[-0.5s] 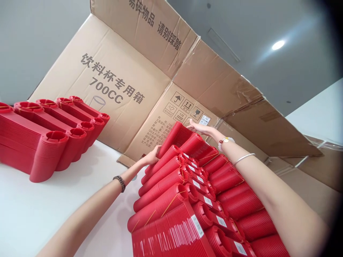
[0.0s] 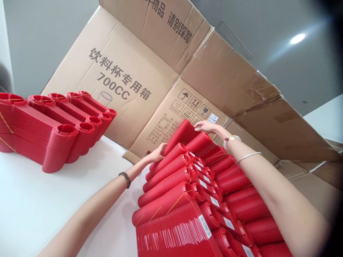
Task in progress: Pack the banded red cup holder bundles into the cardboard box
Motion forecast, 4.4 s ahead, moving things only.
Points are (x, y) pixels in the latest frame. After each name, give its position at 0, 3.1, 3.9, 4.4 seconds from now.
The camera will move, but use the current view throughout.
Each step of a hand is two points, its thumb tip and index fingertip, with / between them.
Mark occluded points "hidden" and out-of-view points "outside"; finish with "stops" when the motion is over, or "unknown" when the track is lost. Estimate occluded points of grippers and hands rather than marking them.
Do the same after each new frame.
left hand: (167, 159)/(169, 144) (157, 165)/(160, 161) (155, 162)/(157, 157) (156, 161)/(154, 158)
right hand: (193, 131)/(193, 130) (203, 136)/(198, 137) (200, 132)/(194, 134) (200, 133)/(194, 134)

